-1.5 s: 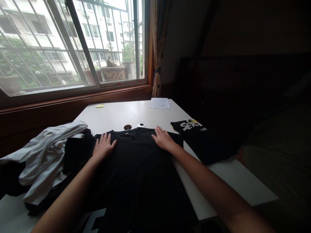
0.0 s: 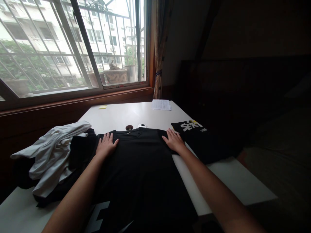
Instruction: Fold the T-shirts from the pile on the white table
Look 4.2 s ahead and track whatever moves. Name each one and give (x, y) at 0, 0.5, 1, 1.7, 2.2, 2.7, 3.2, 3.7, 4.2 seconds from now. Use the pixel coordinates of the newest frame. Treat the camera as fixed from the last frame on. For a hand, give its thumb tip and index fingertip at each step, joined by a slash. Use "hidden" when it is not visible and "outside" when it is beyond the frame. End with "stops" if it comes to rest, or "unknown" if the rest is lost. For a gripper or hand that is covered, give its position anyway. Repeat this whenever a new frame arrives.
black Nike T-shirt: (138, 188) (137, 187) (139, 187) (151, 179) (152, 176) (152, 176) stops
right hand: (163, 136)/(167, 130) (167, 135)/(170, 132) (173, 137)/(174, 135) (187, 125)/(188, 125) (190, 127)/(191, 127) (190, 128)/(190, 127) (167, 132)/(168, 127) stops

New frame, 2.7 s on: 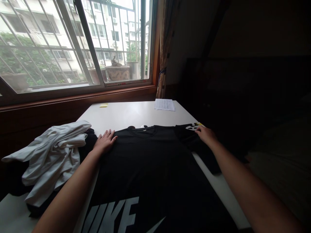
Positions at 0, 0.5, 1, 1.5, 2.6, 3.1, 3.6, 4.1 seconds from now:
black Nike T-shirt: (155, 183) (154, 182) (153, 183) (152, 183) (146, 178) (146, 179) (147, 181) hidden
left hand: (117, 137)/(114, 131) (118, 137)/(114, 129) (109, 139)/(108, 133) (122, 139)/(124, 132) unknown
right hand: (196, 131)/(196, 131) (172, 136)/(173, 129) (171, 137)/(172, 130) (171, 138)/(172, 130) (151, 132)/(154, 125) stops

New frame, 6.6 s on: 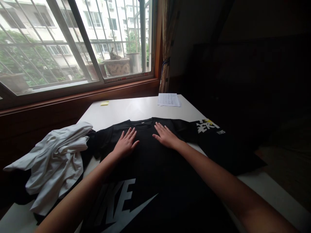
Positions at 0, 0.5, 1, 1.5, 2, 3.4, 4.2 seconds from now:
black Nike T-shirt: (148, 167) (147, 169) (147, 171) (146, 174) (145, 179) (148, 178) (145, 178)
left hand: (138, 141)/(137, 131) (133, 149)/(132, 138) (133, 151)/(131, 139) (132, 154)/(131, 142) (174, 157)/(178, 146) (179, 151)/(179, 147) (164, 134)/(166, 132)
right hand: (153, 135)/(155, 126) (160, 145)/(160, 133) (161, 147)/(161, 136) (191, 129)/(196, 124) unknown

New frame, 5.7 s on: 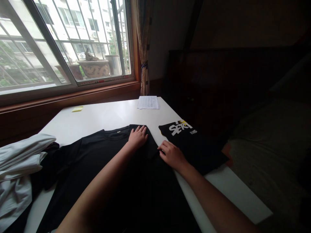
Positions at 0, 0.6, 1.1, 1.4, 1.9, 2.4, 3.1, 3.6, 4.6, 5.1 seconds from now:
left hand: (147, 135)/(148, 127) (149, 136)/(151, 129) (148, 135)/(151, 127) (153, 142)/(155, 134) (152, 140)/(153, 131) (152, 140)/(153, 131) (150, 140)/(152, 132) (146, 135)/(146, 128) (150, 134)/(152, 126) (154, 156)/(157, 145)
right hand: (161, 151)/(159, 150) (155, 161)/(148, 154) (158, 163)/(150, 160) (160, 153)/(157, 154) (159, 156)/(153, 154) (156, 165)/(149, 163) (159, 153)/(159, 155) stops

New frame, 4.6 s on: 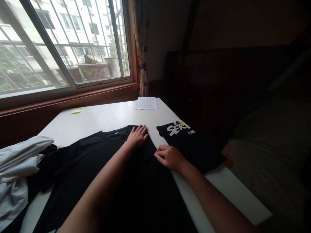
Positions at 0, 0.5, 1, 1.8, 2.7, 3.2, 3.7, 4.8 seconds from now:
black Nike T-shirt: (116, 190) (116, 193) (112, 196) (125, 193) (118, 196) (112, 199) (118, 195) (121, 193)
left hand: (148, 135)/(149, 127) (151, 157)/(154, 146) (114, 170)/(119, 155) (91, 172)/(95, 159) (45, 167)/(47, 157) (85, 191)/(97, 182) (67, 188)/(69, 182) (65, 183)/(68, 181)
right hand: (156, 155)/(155, 158) (158, 155)/(156, 157) (157, 153)/(155, 155) (153, 156)/(149, 153) (94, 170)/(92, 172) (97, 158)/(98, 151) (99, 163)/(100, 154) (81, 144)/(81, 140)

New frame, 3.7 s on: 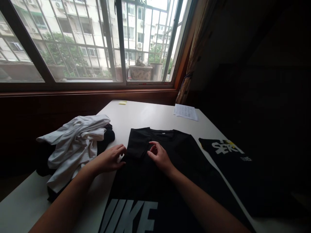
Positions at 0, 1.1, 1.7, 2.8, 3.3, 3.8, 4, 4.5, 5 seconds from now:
left hand: (124, 162)/(125, 157) (120, 157)/(123, 157) (118, 159)/(120, 159) (127, 158)/(132, 153) (126, 159)/(125, 162) (126, 160)/(129, 161) (127, 161)/(131, 160) (130, 165)/(134, 167) (129, 165)/(132, 166)
right hand: (148, 152)/(149, 144) (130, 131)/(129, 127) (135, 131)/(132, 130) (130, 135)/(129, 132) (128, 140)/(128, 132) (133, 136)/(131, 128) (130, 145)/(130, 136) (129, 144)/(130, 134) (132, 138)/(132, 131)

